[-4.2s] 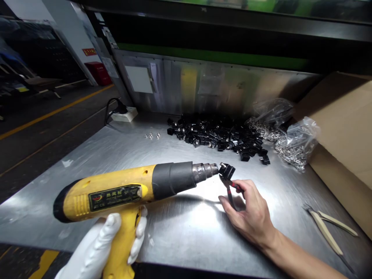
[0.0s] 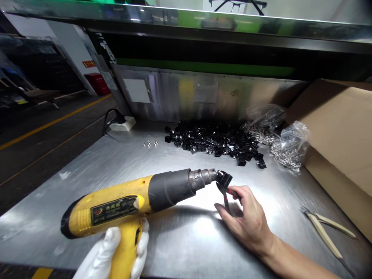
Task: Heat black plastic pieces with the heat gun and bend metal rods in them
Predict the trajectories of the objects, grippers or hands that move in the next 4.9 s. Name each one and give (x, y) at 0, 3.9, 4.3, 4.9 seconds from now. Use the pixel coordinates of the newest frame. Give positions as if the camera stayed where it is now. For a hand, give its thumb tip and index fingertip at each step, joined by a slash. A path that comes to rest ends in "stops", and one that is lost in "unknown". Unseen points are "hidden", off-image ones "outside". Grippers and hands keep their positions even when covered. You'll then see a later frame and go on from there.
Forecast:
yellow heat gun: hidden (97, 210) (95, 206) (90, 199)
red and black pliers: (226, 199) (243, 200) (243, 203) (240, 205)
black plastic piece with metal rod: (224, 179) (245, 176) (244, 177) (237, 173)
right hand: (222, 205)/(229, 188) (232, 215)/(238, 191) (233, 216)/(238, 191) (235, 227)/(232, 202)

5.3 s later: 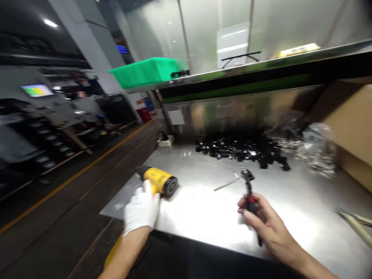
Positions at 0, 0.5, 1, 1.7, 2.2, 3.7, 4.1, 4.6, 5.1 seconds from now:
red and black pliers: (251, 201) (240, 200) (229, 204) (216, 208) (220, 208) (220, 213) (219, 218) (218, 223) (215, 225)
L-shaped metal hex key: (228, 184) (228, 184) (228, 184) (256, 194) (263, 190) (257, 202) (258, 207) (256, 214) (255, 212)
black plastic piece with metal rod: (248, 175) (249, 180) (240, 187) (230, 195) (234, 197) (236, 203) (236, 211) (235, 215) (232, 215)
right hand: (250, 212)/(247, 201) (226, 216)/(234, 195) (230, 215)/(225, 200) (254, 192)/(254, 187) (265, 193)/(260, 196) (261, 210)/(252, 208) (263, 215)/(254, 215) (260, 219)/(257, 230) (261, 220)/(251, 221)

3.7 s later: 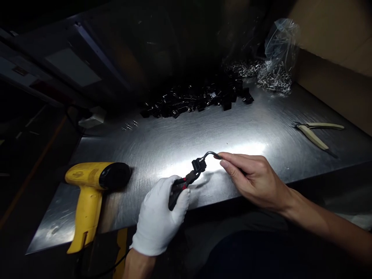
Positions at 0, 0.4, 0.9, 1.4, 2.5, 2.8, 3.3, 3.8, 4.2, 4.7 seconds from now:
red and black pliers: (183, 184) (182, 192) (182, 199) (178, 204) (189, 221) (190, 223) (193, 225) (190, 222) (189, 219) (189, 219)
L-shaped metal hex key: (220, 157) (221, 164) (220, 172) (218, 172) (205, 189) (205, 191) (203, 196) (207, 192) (207, 188) (207, 186)
black plastic piece with metal rod: (199, 165) (201, 174) (200, 179) (196, 181) (193, 199) (193, 202) (192, 202) (195, 200) stops
left hand: (187, 190)/(184, 184) (185, 200)/(185, 194) (185, 207)/(185, 208) (181, 209)/(181, 212) (187, 224)/(200, 231) (188, 227)/(202, 234) (191, 228)/(208, 227) (188, 225)/(201, 232) (188, 225)/(191, 238) (187, 223)/(196, 225)
right hand: (224, 165)/(215, 167) (228, 172)/(218, 176) (225, 179)/(223, 192) (226, 182)/(214, 189) (208, 194)/(207, 210) (210, 198)/(208, 214) (209, 207)/(197, 206) (210, 201)/(209, 219) (211, 193)/(211, 207) (208, 188)/(214, 205)

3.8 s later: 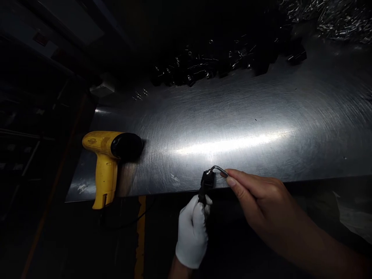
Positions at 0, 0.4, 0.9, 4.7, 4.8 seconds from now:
red and black pliers: (202, 199) (201, 196) (200, 196) (297, 85) (252, 82)
L-shaped metal hex key: (226, 174) (226, 169) (226, 166) hidden (253, 121)
left hand: (200, 202)/(212, 210) (200, 201)/(202, 213) (198, 200)/(207, 202) (314, 103)/(287, 104) (264, 93)/(243, 97)
right hand: (231, 184)/(228, 202) (231, 175)/(229, 190) (229, 169)/(233, 188) (257, 129)/(252, 128) (264, 129)/(255, 128)

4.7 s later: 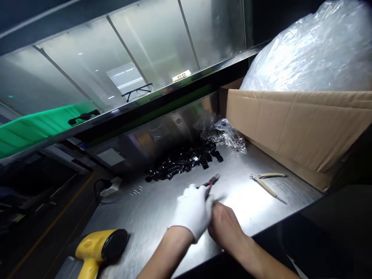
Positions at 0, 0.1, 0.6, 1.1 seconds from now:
red and black pliers: (209, 187) (195, 185) (198, 175) (199, 172)
left hand: (214, 196)/(211, 194) (199, 191)/(195, 191) (202, 179)/(195, 181) (203, 177)/(196, 178)

